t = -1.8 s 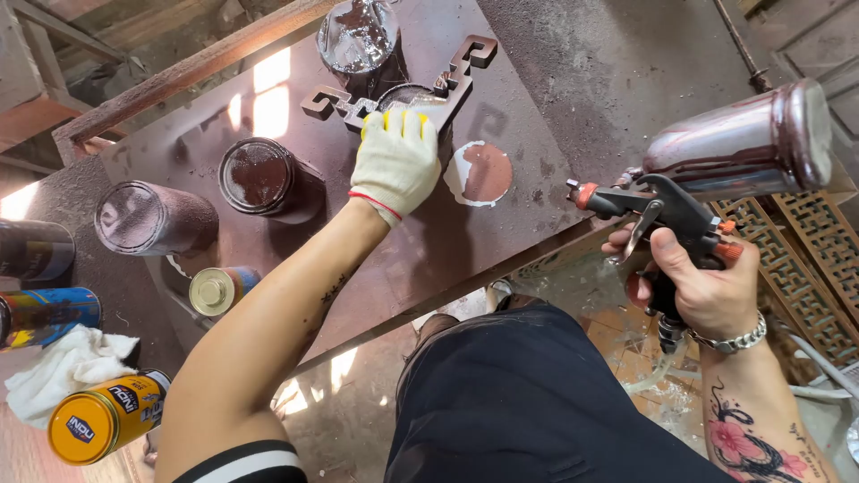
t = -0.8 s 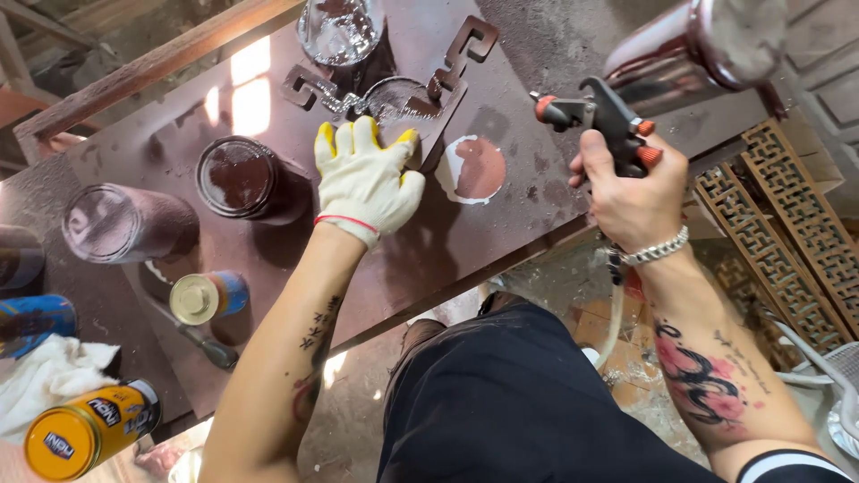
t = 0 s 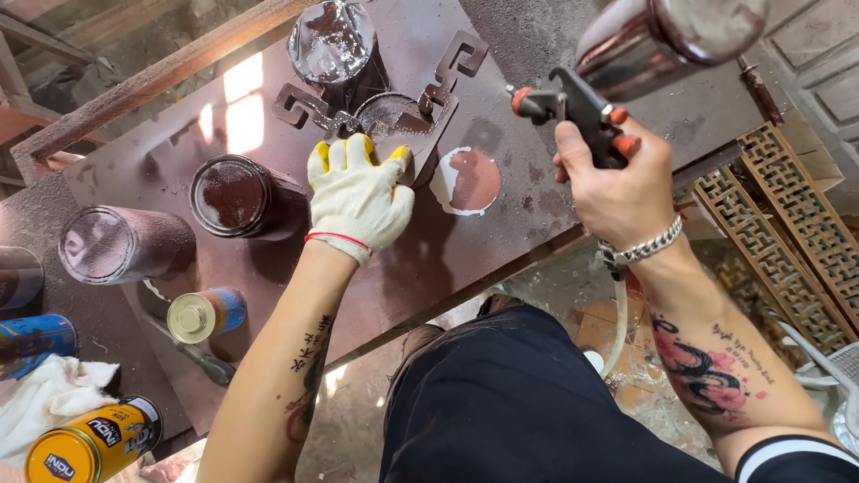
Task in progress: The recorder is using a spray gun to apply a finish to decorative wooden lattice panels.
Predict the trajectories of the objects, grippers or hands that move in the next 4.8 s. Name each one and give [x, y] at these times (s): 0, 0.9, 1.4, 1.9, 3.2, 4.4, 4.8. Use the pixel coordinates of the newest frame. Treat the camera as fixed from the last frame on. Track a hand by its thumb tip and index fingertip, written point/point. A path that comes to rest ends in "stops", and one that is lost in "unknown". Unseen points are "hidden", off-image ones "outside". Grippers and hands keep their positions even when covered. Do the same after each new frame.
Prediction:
spray gun with metal paint cup: [591, 110] [626, 112] [627, 142] [604, 181] [549, 229] [529, 157] [499, 82]
carved L-shaped wooden corner bracket: [405, 134] [403, 139] [405, 137] [359, 97] stops
large paint-covered work board: [322, 199] [322, 199] [322, 199] [322, 199] [326, 201] [336, 194] [340, 194]
left hand: [399, 193]/[402, 163] [401, 186]/[402, 153] [403, 191]/[404, 148] [314, 328]/[321, 312] [257, 391]/[255, 389] [227, 398]/[201, 425] [289, 424]/[284, 453]
right hand: [558, 118]/[556, 159] [591, 134]/[592, 153] [598, 166]/[601, 184] [573, 205]/[571, 200] [521, 256]/[524, 261] [502, 174]/[504, 185] [476, 96]/[473, 106]

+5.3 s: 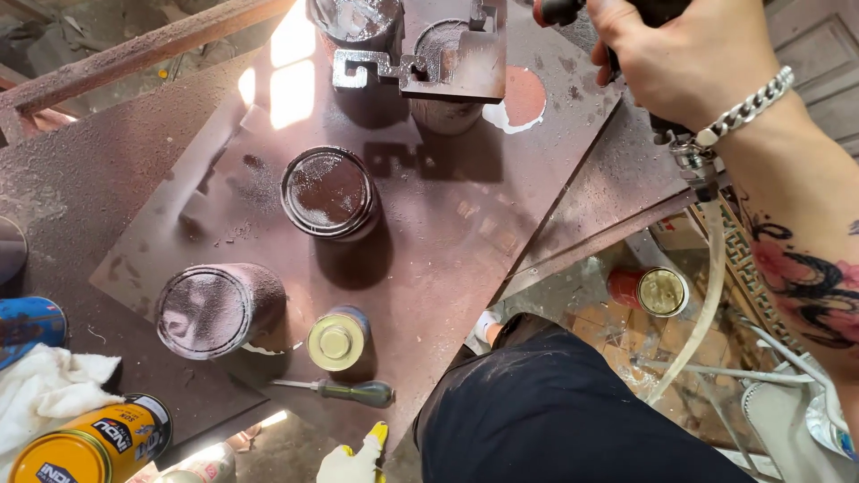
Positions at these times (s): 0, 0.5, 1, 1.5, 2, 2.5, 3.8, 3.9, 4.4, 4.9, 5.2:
spray gun with metal paint cup: [631, 13] [547, 129] [634, 132] [523, 144] [655, 58] [675, 58] [683, 92] [676, 95] stops
carved L-shaped wooden corner bracket: [470, 67] [470, 67] [470, 67] [470, 67] [470, 67] [470, 67] [470, 67] [470, 67] [498, 99] [499, 90] [489, 88]
left hand: [379, 435]/[370, 465] [390, 432]/[381, 468] [391, 430]/[384, 467] [390, 431]/[385, 467] [392, 430]/[387, 466] [355, 430]/[348, 468] [453, 179]/[430, 169] [432, 144]/[433, 141] [479, 144]/[496, 155] [483, 131]/[488, 131] [448, 127]/[451, 128]
right hand: outside/[560, 13] [527, 168]/[526, 176] [613, 166]/[616, 166] [524, 184]/[522, 188] [639, 88]/[638, 94] [672, 82]/[667, 86] [692, 113]/[722, 91] [712, 119]/[753, 96] [733, 142]/[785, 115] [722, 136]/[797, 92] [715, 143]/[789, 100]

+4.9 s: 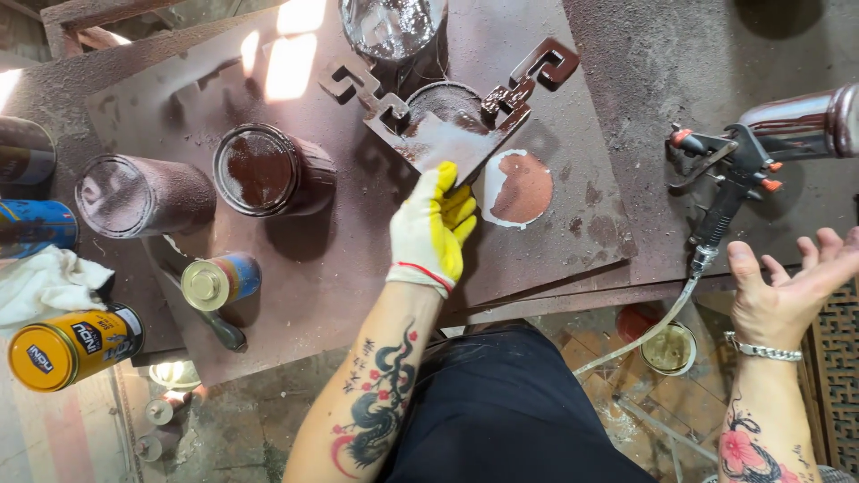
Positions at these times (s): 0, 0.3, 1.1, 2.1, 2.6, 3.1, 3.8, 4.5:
carved L-shaped wooden corner bracket: [450, 142] [427, 146] [422, 300] [269, 431] [199, 437] outside outside outside
left hand: [439, 173]/[453, 169] [394, 164]/[403, 162] [404, 304]/[401, 245] [298, 411]/[325, 339] [225, 412]/[237, 372] [244, 474]/[247, 459] [358, 434]/[391, 421] outside
right hand: [738, 244]/[849, 228] [725, 249]/[837, 232] [692, 298]/[792, 270] [572, 373]/[651, 340] [461, 451]/[531, 437] outside outside outside

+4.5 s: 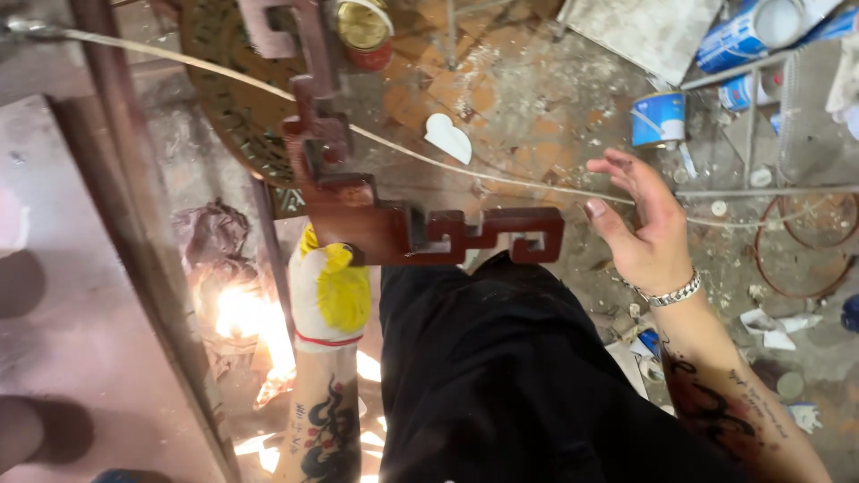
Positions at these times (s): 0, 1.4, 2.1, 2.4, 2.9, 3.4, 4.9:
carved L-shaped wooden corner bracket: [360, 225] outside outside outside outside outside outside
left hand: [343, 258]/[330, 218] outside outside outside outside outside outside
right hand: [586, 204]/[607, 152] outside outside outside outside outside outside

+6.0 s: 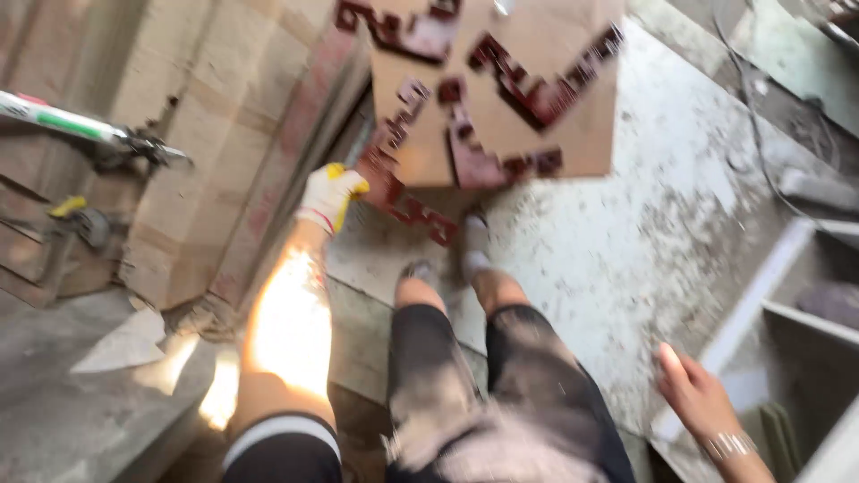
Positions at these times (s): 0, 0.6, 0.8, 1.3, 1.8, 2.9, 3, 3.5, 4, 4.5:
carved L-shaped wooden corner bracket: [384, 178] [381, 152] [383, 153] [385, 149] [385, 149] [385, 149] [385, 149] hidden hidden hidden
left hand: [353, 183]/[356, 177] [358, 157]/[359, 150] [362, 156]/[361, 150] [366, 159]/[325, 116] [310, 150]/[317, 148] outside outside outside outside outside
right hand: [659, 354]/[644, 369] [638, 364]/[627, 391] [642, 361]/[629, 385] [639, 357]/[625, 382] [623, 328]/[614, 353] outside outside outside outside outside

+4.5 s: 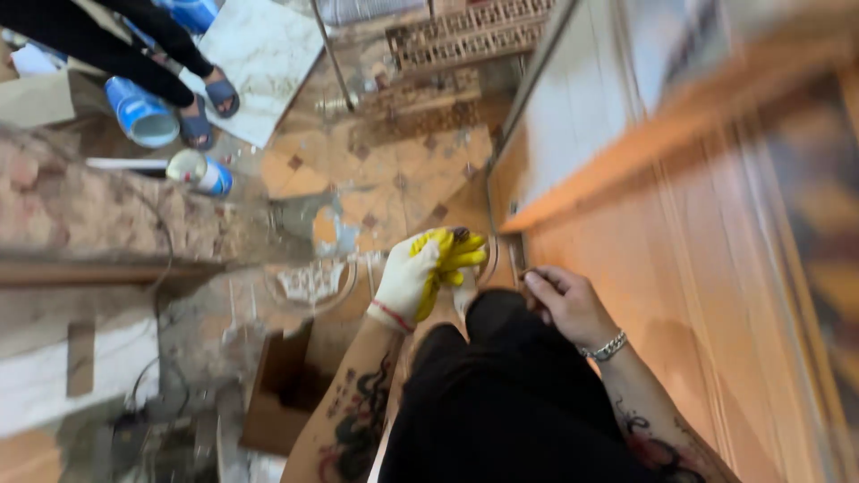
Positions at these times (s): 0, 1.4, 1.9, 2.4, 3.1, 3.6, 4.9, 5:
left hand: [441, 242]/[459, 238] outside outside outside outside outside outside outside
right hand: [533, 285]/[526, 292] outside outside outside outside outside outside outside

